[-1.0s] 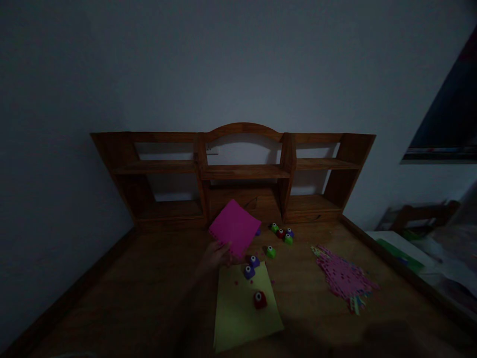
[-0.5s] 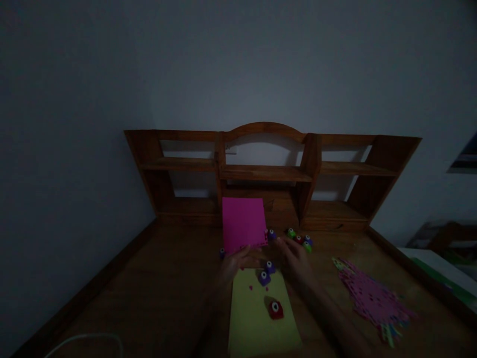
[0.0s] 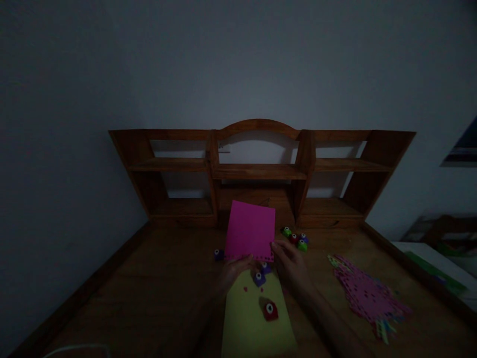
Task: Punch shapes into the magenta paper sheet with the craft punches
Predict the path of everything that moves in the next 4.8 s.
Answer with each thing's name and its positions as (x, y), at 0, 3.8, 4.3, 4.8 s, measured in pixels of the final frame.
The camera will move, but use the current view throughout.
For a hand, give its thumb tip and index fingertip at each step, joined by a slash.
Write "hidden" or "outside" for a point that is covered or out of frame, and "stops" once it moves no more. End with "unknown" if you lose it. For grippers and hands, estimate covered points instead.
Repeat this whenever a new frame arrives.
magenta paper sheet: (250, 231) (211, 223) (227, 219) (241, 215)
green craft punch: (302, 245) hidden (290, 252) (290, 245)
left hand: (254, 255)/(259, 263) (221, 235)/(225, 250) unknown
right hand: (275, 246)/(270, 246) (296, 245)/(297, 234) (292, 258)/(289, 238) (287, 248)/(290, 244)

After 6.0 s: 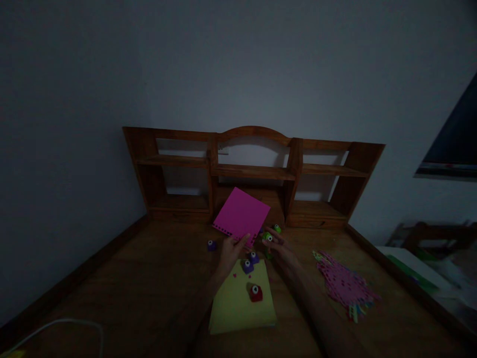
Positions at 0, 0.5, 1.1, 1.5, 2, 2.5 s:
magenta paper sheet: (241, 216) (247, 215) (248, 214) (248, 215) (260, 223) (253, 221)
green craft punch: (268, 239) (264, 241) (263, 241) (262, 242) (261, 244) (259, 249)
right hand: (264, 243)/(266, 230) (261, 243)/(259, 240) (260, 244)/(258, 240) (259, 247)/(258, 239) (260, 245)/(258, 243) (258, 245)/(258, 246)

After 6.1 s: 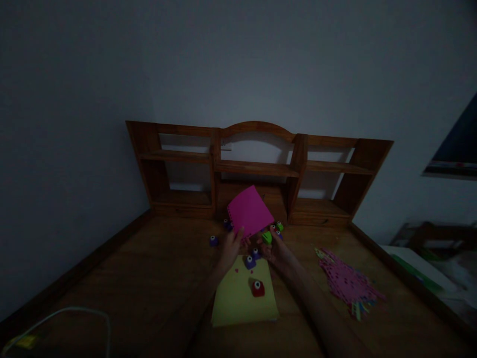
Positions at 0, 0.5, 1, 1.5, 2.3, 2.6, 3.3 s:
left hand: (245, 228)/(247, 238) (250, 231)/(249, 236) (252, 233)/(250, 236) (253, 233)/(251, 238) (253, 234)/(251, 240) (253, 234)/(251, 240) (255, 237)/(253, 246)
right hand: (270, 228)/(261, 236) (258, 246)/(257, 235) (257, 247)/(257, 236) (259, 244)/(257, 237) (259, 245)/(258, 236) (260, 241)/(258, 237) (262, 239)/(259, 237)

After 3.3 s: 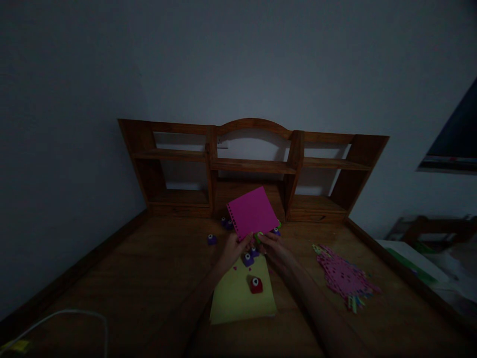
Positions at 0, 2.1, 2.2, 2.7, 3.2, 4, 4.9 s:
magenta paper sheet: (253, 213) hidden (253, 213) (252, 214) (252, 213) (246, 216) (241, 213)

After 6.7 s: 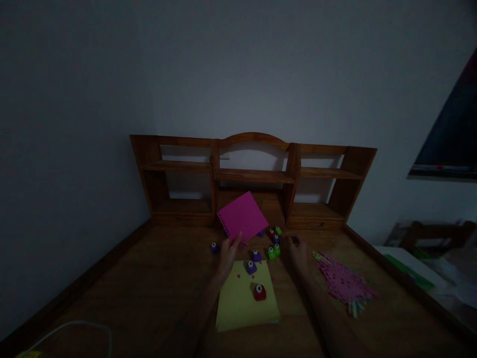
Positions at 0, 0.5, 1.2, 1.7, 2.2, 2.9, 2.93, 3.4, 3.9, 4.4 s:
magenta paper sheet: (242, 217) (237, 218) (239, 217) (241, 218) (245, 219) (245, 220) (245, 220) (246, 220) (247, 221) (250, 224)
purple craft punch: (276, 239) (276, 239) (276, 239) (280, 232) (265, 241) (263, 243) (262, 243) (262, 244) stops
left hand: (241, 233)/(246, 241) (238, 232)/(242, 240) (240, 233)/(242, 241) (245, 236)/(246, 241) (252, 239)/(250, 240) stops
right hand: (289, 236)/(286, 238) (285, 238)/(285, 240) (277, 243)/(276, 233) (279, 233)/(280, 227) (263, 245)/(263, 236) (260, 249)/(260, 239) (260, 249)/(260, 239) (259, 251)/(259, 239) (259, 249)/(259, 241) (263, 246)/(260, 244)

